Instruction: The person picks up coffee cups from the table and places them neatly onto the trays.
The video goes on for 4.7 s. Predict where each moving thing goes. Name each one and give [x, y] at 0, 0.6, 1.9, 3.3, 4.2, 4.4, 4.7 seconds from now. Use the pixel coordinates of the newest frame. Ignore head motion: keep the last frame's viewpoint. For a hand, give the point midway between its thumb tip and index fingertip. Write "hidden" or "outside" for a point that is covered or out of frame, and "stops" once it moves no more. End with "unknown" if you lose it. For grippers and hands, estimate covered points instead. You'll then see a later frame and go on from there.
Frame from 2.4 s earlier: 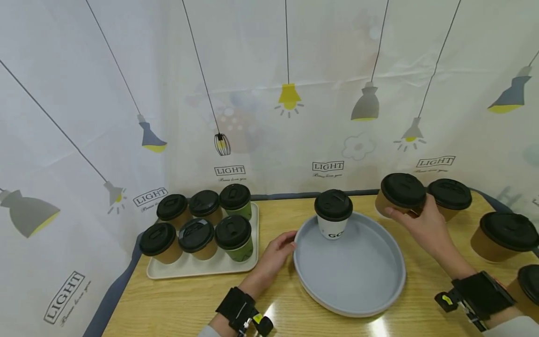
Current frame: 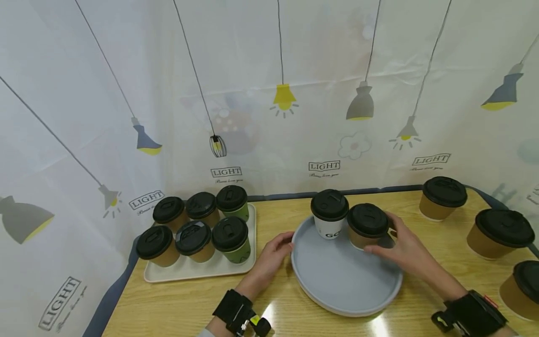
brown coffee cup with black lid: [367, 226] [359, 222] [327, 220] stops
brown coffee cup with black lid: [442, 198] [442, 198] [443, 196] [429, 192] [400, 202] [394, 208] [383, 219]
white coffee cup with black lid: [329, 214] [320, 218] [307, 241] stops
right hand: [370, 224] [398, 215] [439, 202] [424, 192] [394, 204] [389, 208] [379, 217]

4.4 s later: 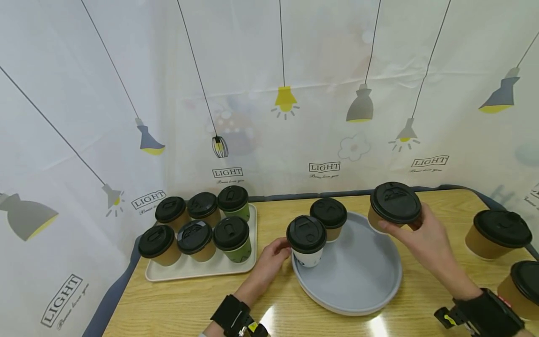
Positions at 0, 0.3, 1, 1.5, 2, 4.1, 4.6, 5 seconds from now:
brown coffee cup with black lid: [393, 208] [382, 219] [371, 227] [368, 229] [368, 229] [352, 221] stops
brown coffee cup with black lid: [522, 289] [522, 289] [522, 289] [522, 289] [522, 289] [522, 289] [503, 279] [490, 272]
white coffee cup with black lid: [307, 241] [307, 241] [307, 241] [307, 241] [307, 241] [313, 260] stops
right hand: [388, 208] [378, 217] [369, 224] [367, 226] [372, 227] unknown

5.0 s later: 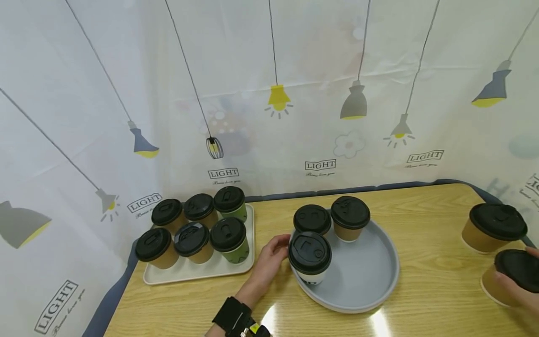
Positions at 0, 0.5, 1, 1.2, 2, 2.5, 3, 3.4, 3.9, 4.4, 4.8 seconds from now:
brown coffee cup with black lid: [312, 222] [312, 222] [312, 222] [312, 222] [312, 222] [312, 222] [312, 222] [312, 222] [306, 239] [308, 248] [310, 252]
brown coffee cup with black lid: [349, 218] [349, 218] [349, 218] [349, 218] [349, 218] [349, 218] [349, 218] [349, 218] [333, 216] [326, 217] [323, 218]
brown coffee cup with black lid: [487, 265] [474, 259] [474, 259] [471, 258] [411, 231] [383, 243] [380, 246] [382, 245] [374, 230] [366, 221] [363, 219]
white coffee cup with black lid: [310, 258] [310, 258] [310, 258] [310, 258] [310, 258] [310, 258] [310, 258] [310, 258] [328, 271] [341, 277] [345, 278]

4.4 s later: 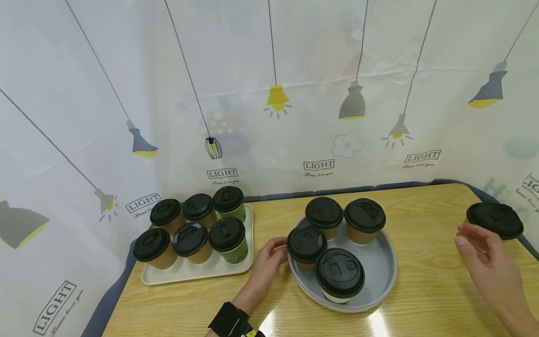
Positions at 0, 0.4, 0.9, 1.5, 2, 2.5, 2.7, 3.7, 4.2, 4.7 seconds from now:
large brown coffee cup with black lid: [491, 225] [491, 225] [490, 227] [487, 226] [487, 222] [465, 219] [453, 222] [388, 250] [381, 256] hidden
right hand: [452, 227] [494, 219] [497, 213] [486, 215] [484, 212] [459, 211] [446, 213] [383, 241] [375, 246] unknown

